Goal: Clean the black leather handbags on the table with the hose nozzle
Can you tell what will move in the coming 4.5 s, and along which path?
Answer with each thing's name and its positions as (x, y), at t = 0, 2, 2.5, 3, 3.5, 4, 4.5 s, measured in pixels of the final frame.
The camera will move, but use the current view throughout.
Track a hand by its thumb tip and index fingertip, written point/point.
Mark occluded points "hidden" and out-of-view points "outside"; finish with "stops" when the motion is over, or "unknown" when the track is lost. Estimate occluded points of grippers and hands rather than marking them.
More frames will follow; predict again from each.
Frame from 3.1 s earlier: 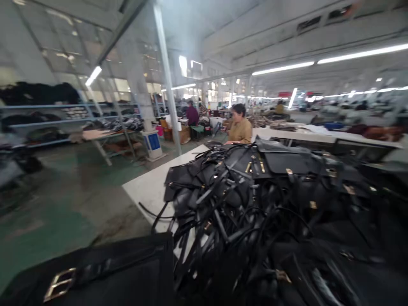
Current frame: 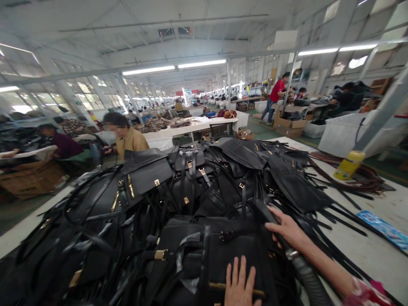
black hose nozzle: (271, 223) (191, 279) outside (259, 297) outside outside (288, 289)
black leather handbag with gold buckles: (210, 262) (210, 262) (210, 262) (202, 268) (209, 268) stops
right hand: (269, 228)/(265, 209) outside/(192, 269) outside/(203, 298) outside/(255, 281) outside outside/(297, 300) outside/(284, 278)

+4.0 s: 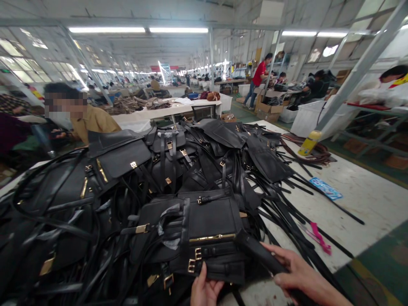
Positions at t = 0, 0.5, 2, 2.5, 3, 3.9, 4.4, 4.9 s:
black hose nozzle: (263, 255) (253, 237) (286, 239) (267, 237) (241, 224) (208, 203) (203, 212) (184, 255)
black leather handbag with gold buckles: (190, 236) (191, 234) hidden (198, 235) (188, 241) (188, 249) (187, 249) (173, 281)
right hand: (281, 286)/(259, 244) (264, 266)/(251, 231) (289, 251)/(286, 229) (278, 262)/(266, 231) (246, 239)/(240, 214) (208, 210)/(206, 195) (199, 214)/(197, 202) (194, 273)/(186, 240)

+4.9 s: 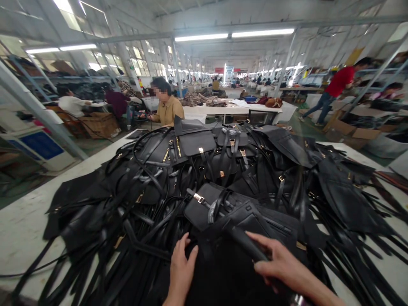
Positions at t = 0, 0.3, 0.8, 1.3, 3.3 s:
black hose nozzle: (246, 244) (218, 253) (250, 242) (285, 228) (310, 249)
black leather handbag with gold buckles: (226, 259) (229, 261) (225, 235) (222, 215) hidden
left hand: (199, 250)/(195, 236) (204, 251)/(206, 249) unknown
right hand: (259, 266)/(247, 232) (229, 278)/(219, 241) unknown

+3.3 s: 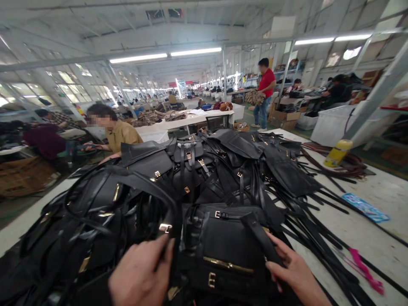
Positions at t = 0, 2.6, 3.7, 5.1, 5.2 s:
black hose nozzle: (263, 241) hidden (217, 206) (245, 244) (247, 247)

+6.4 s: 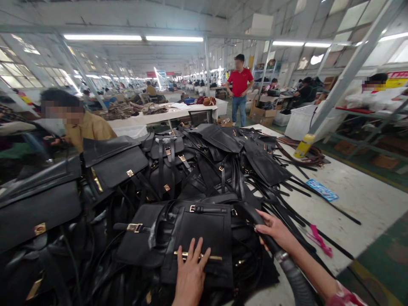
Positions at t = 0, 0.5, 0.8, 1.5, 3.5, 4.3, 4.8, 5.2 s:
black hose nozzle: (256, 221) (243, 212) (246, 271) (258, 261) (274, 234) (222, 219) (225, 242) (201, 264)
black leather handbag with gold buckles: (178, 242) (179, 241) (178, 235) (179, 237) (193, 242) (193, 253) (194, 253) (191, 257)
left hand: (194, 271)/(211, 249) (196, 274)/(212, 250) (197, 267)/(210, 241) (213, 291)/(212, 284) (162, 248)/(163, 243) (179, 277)/(170, 273) (181, 277)/(173, 272) (162, 305)/(162, 287)
right hand: (256, 226)/(254, 209) (242, 215)/(239, 201) (266, 291)/(243, 258) (274, 290)/(257, 252) (275, 246)/(274, 227) (223, 229)/(220, 209) (228, 251)/(216, 232) (211, 284)/(199, 248)

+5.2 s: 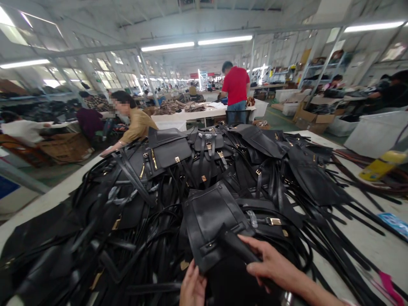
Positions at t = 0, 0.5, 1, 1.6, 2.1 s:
black hose nozzle: (240, 250) (214, 275) (205, 286) (222, 284) (224, 270)
left hand: (199, 269)/(197, 256) (182, 273)/(195, 263) (182, 277)/(190, 266) (202, 265)/(206, 267) (203, 267)/(206, 267)
right hand: (250, 271)/(237, 235) outside/(211, 262) outside/(206, 273) outside/(231, 277) outside/(226, 258)

